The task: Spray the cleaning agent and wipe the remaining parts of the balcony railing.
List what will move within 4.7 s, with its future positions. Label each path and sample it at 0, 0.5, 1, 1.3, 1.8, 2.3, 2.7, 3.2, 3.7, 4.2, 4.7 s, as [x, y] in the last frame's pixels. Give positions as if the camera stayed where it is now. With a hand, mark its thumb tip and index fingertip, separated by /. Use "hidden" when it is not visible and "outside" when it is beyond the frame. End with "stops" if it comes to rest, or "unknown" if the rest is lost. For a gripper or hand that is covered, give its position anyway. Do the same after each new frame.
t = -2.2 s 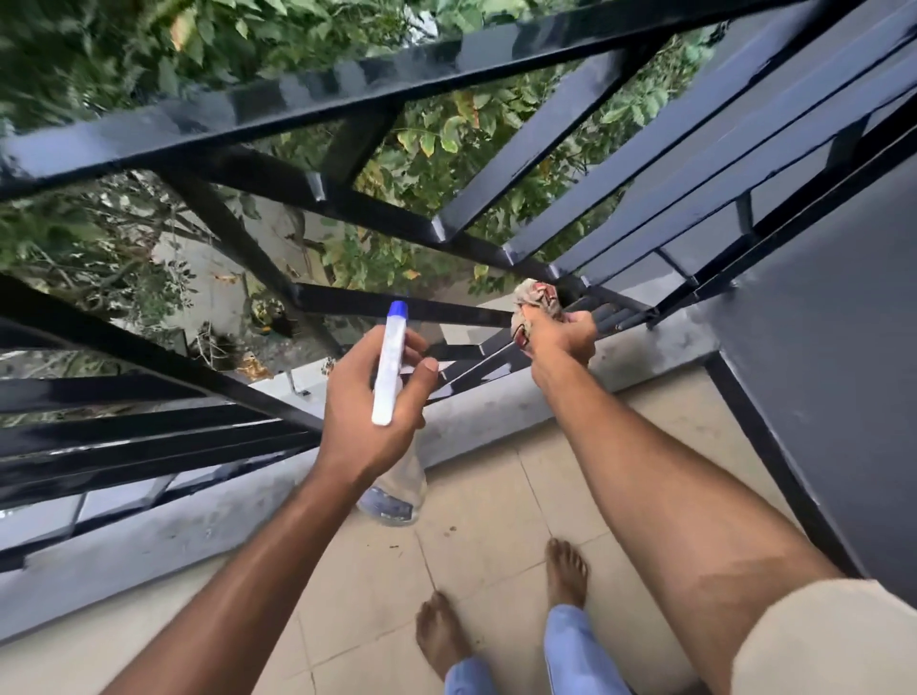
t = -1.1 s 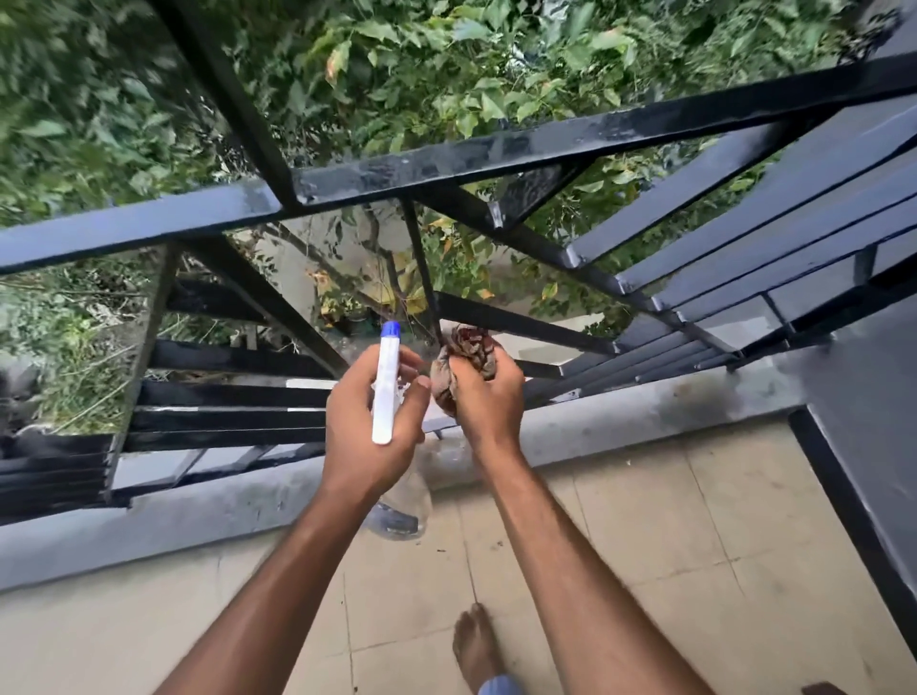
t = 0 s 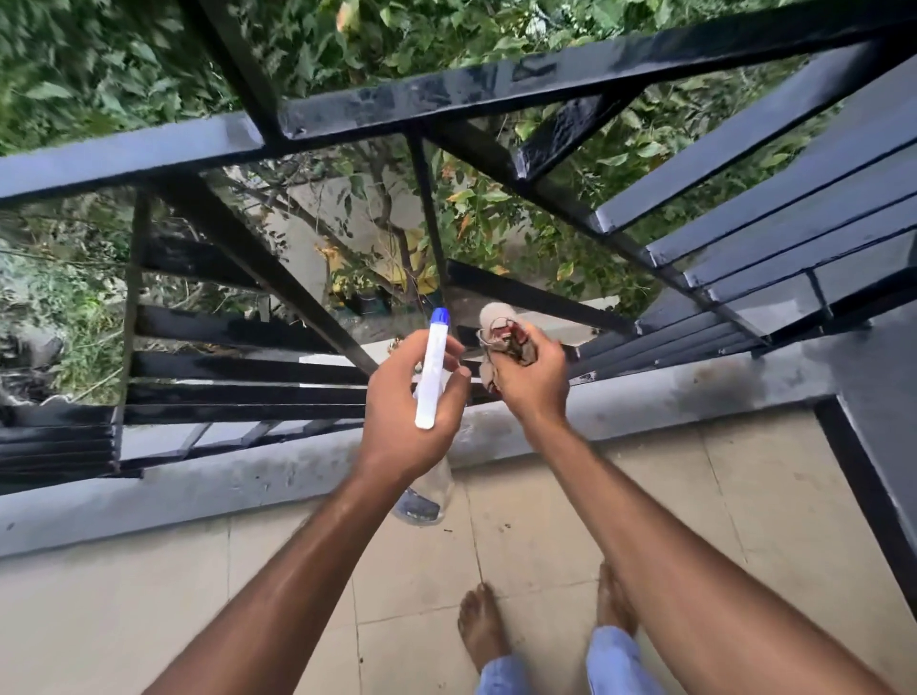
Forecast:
clear spray bottle with white and blue nozzle: [426, 437] [466, 450] [448, 430] [448, 427] [440, 439] [421, 457] [423, 456] [443, 444] [459, 461] [440, 463] [433, 480]
beige and red patterned cloth: [502, 338] [583, 356] [582, 354] [604, 354] [562, 379] [477, 382] [480, 374] [483, 368] [554, 377] [550, 374] [517, 400]
left hand: [460, 366]/[463, 356] [494, 390]/[494, 382] [476, 372]/[475, 363] [473, 368]/[474, 359] [470, 373]/[471, 362] [444, 392]/[444, 380] [443, 394]/[441, 383] [458, 394]/[454, 384] [476, 408]/[477, 399] [458, 410]/[458, 398] [452, 430]/[451, 418]
right hand: [485, 349]/[504, 329] [568, 348]/[591, 349] [574, 347]/[599, 354] [600, 337]/[627, 341] [544, 375]/[571, 384] [466, 375]/[467, 379] [473, 367]/[475, 370] [473, 371]/[485, 372] [546, 368]/[567, 370] [539, 364]/[556, 372] [507, 407]/[525, 411]

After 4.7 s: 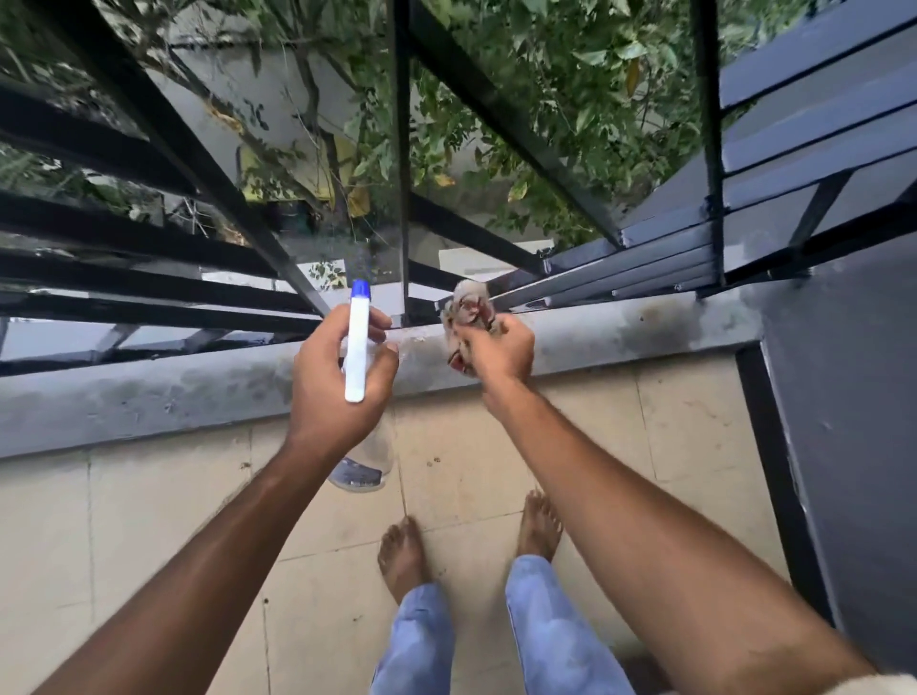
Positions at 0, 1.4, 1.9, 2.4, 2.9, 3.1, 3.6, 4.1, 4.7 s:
clear spray bottle with white and blue nozzle: [357, 410] [378, 413] [381, 399] [376, 429] [380, 420] [376, 432] [414, 415] [407, 410] [396, 403]
beige and red patterned cloth: [467, 320] [446, 316] [432, 312] [435, 326] [423, 337] [417, 343] [440, 333] [449, 328] [439, 313]
left hand: [387, 345]/[387, 328] [395, 361]/[398, 348] [402, 346]/[407, 333] [395, 376]/[397, 362] [399, 372]/[398, 357] [399, 385]/[397, 370] [439, 374]/[440, 359] [432, 366]/[429, 354] [420, 360]/[421, 347]
right hand: [455, 326]/[475, 333] [439, 309]/[452, 318] [421, 311]/[437, 322] [420, 325]/[434, 333] [421, 338]/[426, 341] [417, 338]/[426, 338] [446, 348]/[452, 318] [460, 336]/[454, 307] [438, 318]/[448, 315]

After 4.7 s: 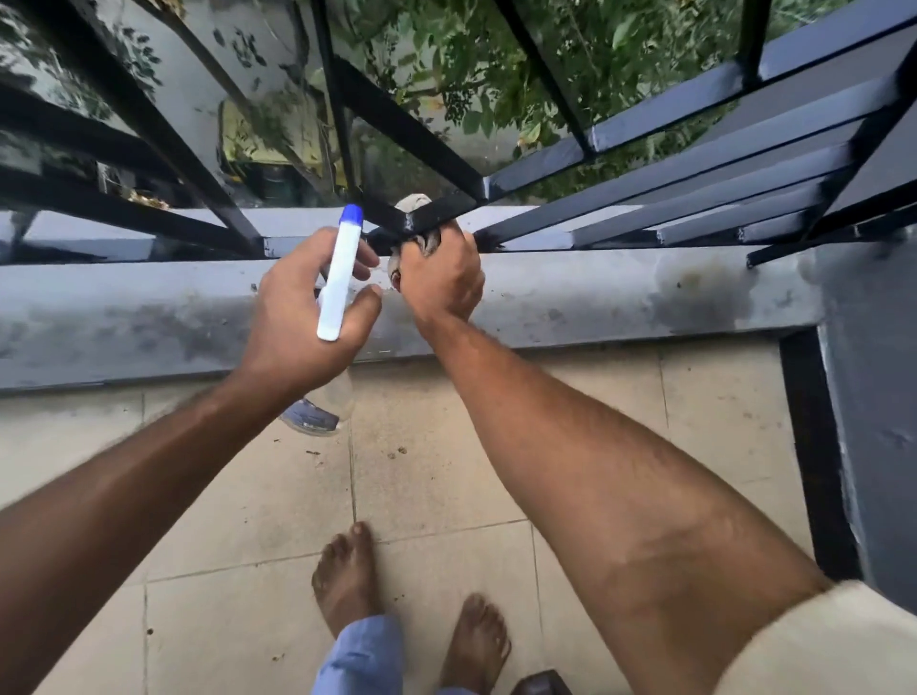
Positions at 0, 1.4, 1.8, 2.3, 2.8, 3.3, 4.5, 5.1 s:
clear spray bottle with white and blue nozzle: [324, 355] [574, 313] [614, 316] [670, 302] [640, 324] [578, 320] [537, 328] [478, 339]
beige and red patterned cloth: [414, 236] [822, 117] [805, 131] [800, 193] [807, 179] [763, 166] [786, 145] [731, 171]
left hand: [371, 287]/[373, 264] [652, 246]/[658, 209] [693, 253]/[704, 222] [744, 231]/[769, 188] [715, 276]/[740, 252] [671, 290]/[682, 279] [622, 287]/[623, 274] [558, 297]/[562, 280]
right hand: [412, 242]/[427, 241] [808, 104]/[858, 125] [799, 137]/[827, 150] [797, 217]/[829, 170] [845, 159]/[828, 135] [774, 201]/[781, 156] [755, 176]/[776, 154] [727, 175]/[747, 165]

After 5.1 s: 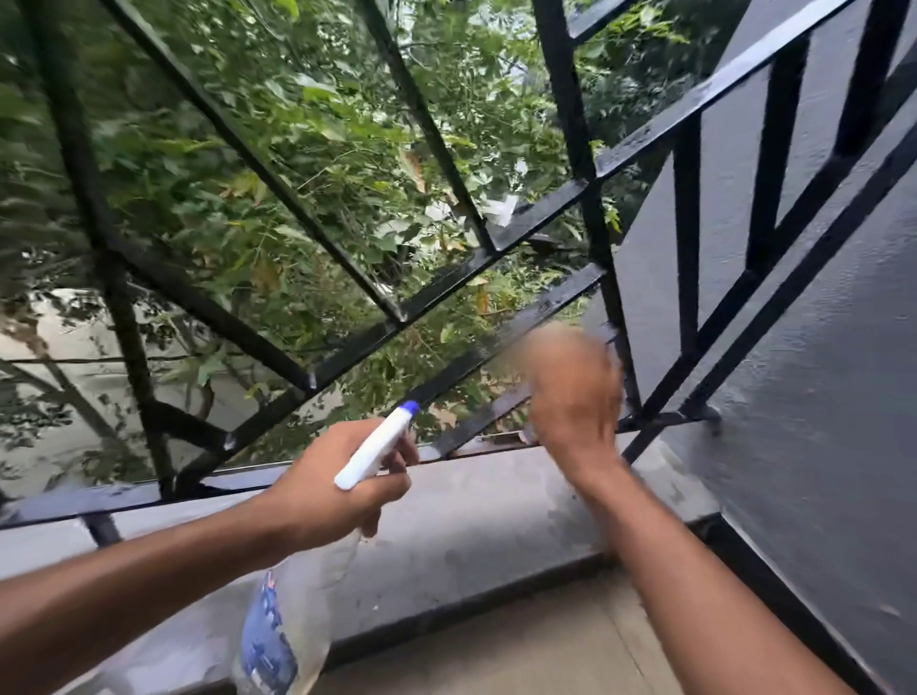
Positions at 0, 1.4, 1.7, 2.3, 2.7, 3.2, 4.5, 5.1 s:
clear spray bottle with white and blue nozzle: [309, 566] [218, 607] [232, 616] [355, 556] [432, 532] [428, 517] [415, 554] [475, 567]
beige and red patterned cloth: [539, 355] [376, 473] [374, 472] [570, 442] [596, 380] [524, 425] [476, 470] [609, 415]
left hand: [407, 477]/[412, 463] [320, 482]/[325, 471] [345, 497]/[343, 480] [433, 459]/[438, 449] [508, 459]/[508, 445] [491, 418]/[492, 418] [492, 428]/[480, 446] [551, 453]/[544, 469]
right hand: [536, 357]/[549, 351] [383, 488]/[379, 460] [381, 493]/[373, 462] [583, 462]/[572, 420] [604, 409]/[601, 370] [546, 451]/[530, 417] [488, 494]/[473, 461] [634, 441]/[617, 405]

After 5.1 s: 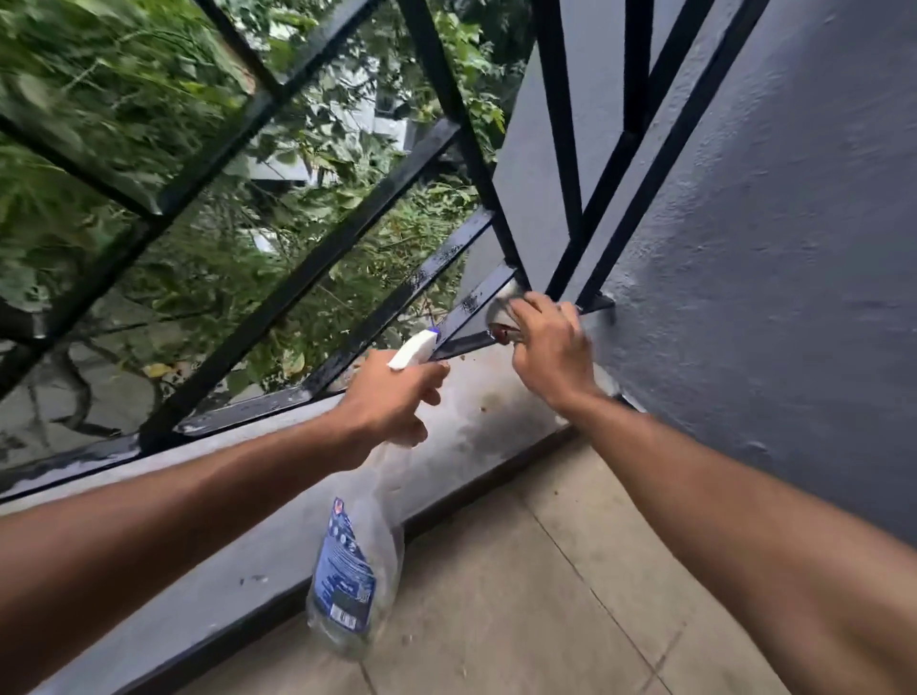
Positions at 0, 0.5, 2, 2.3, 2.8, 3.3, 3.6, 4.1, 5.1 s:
clear spray bottle with white and blue nozzle: [370, 509] [362, 505] [449, 430] [442, 419] [436, 423] [450, 439] [468, 414] [502, 392] [509, 388]
beige and red patterned cloth: [504, 317] [458, 353] [550, 344] [535, 337] [529, 343] [529, 344] [538, 334] [578, 346] [567, 312]
left hand: [440, 368]/[435, 387] [428, 357]/[426, 377] [517, 323]/[509, 336] [513, 319]/[511, 331] [509, 330]/[504, 335] [521, 346]/[518, 351] [541, 333]/[543, 335] [568, 320]/[570, 323] [572, 311]/[576, 314]
right hand: [532, 340]/[512, 305] [458, 370]/[452, 354] [550, 347]/[556, 325] [543, 355]/[543, 316] [553, 352]/[534, 321] [549, 350]/[530, 321] [529, 342]/[519, 325] [578, 354]/[576, 332] [579, 327]/[562, 304]

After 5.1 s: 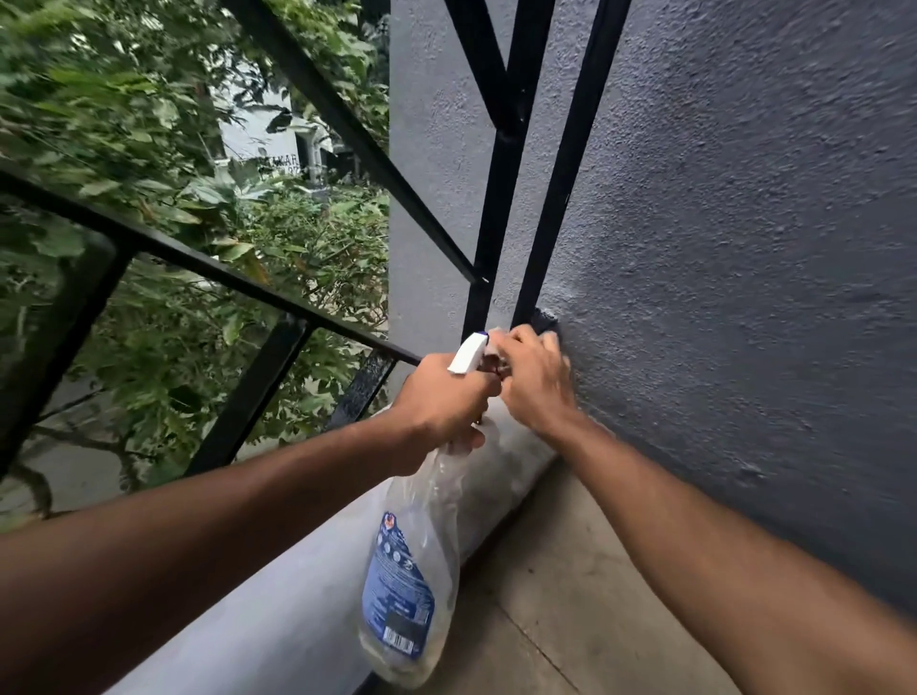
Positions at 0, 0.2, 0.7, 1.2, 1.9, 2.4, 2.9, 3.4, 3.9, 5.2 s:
clear spray bottle with white and blue nozzle: [420, 523] [412, 533] [393, 545] [421, 548] [447, 534] [441, 526] [441, 519] [488, 458] [587, 242] [588, 91]
beige and red patterned cloth: [497, 354] [491, 352] [492, 363] [494, 345] [514, 319] [512, 312] [515, 320] [545, 208] outside outside
left hand: [489, 385]/[494, 390] [487, 391]/[493, 393] [466, 405]/[469, 406] [498, 411]/[499, 412] [524, 394]/[522, 401] [516, 389]/[517, 396] [514, 388]/[517, 394] [552, 304]/[555, 310] outside outside
right hand: [516, 370]/[490, 345] [499, 381]/[480, 358] [520, 378]/[489, 341] [506, 363]/[488, 337] [511, 353]/[500, 321] [523, 350]/[518, 332] [535, 349]/[506, 337] [584, 252]/[547, 234] outside outside

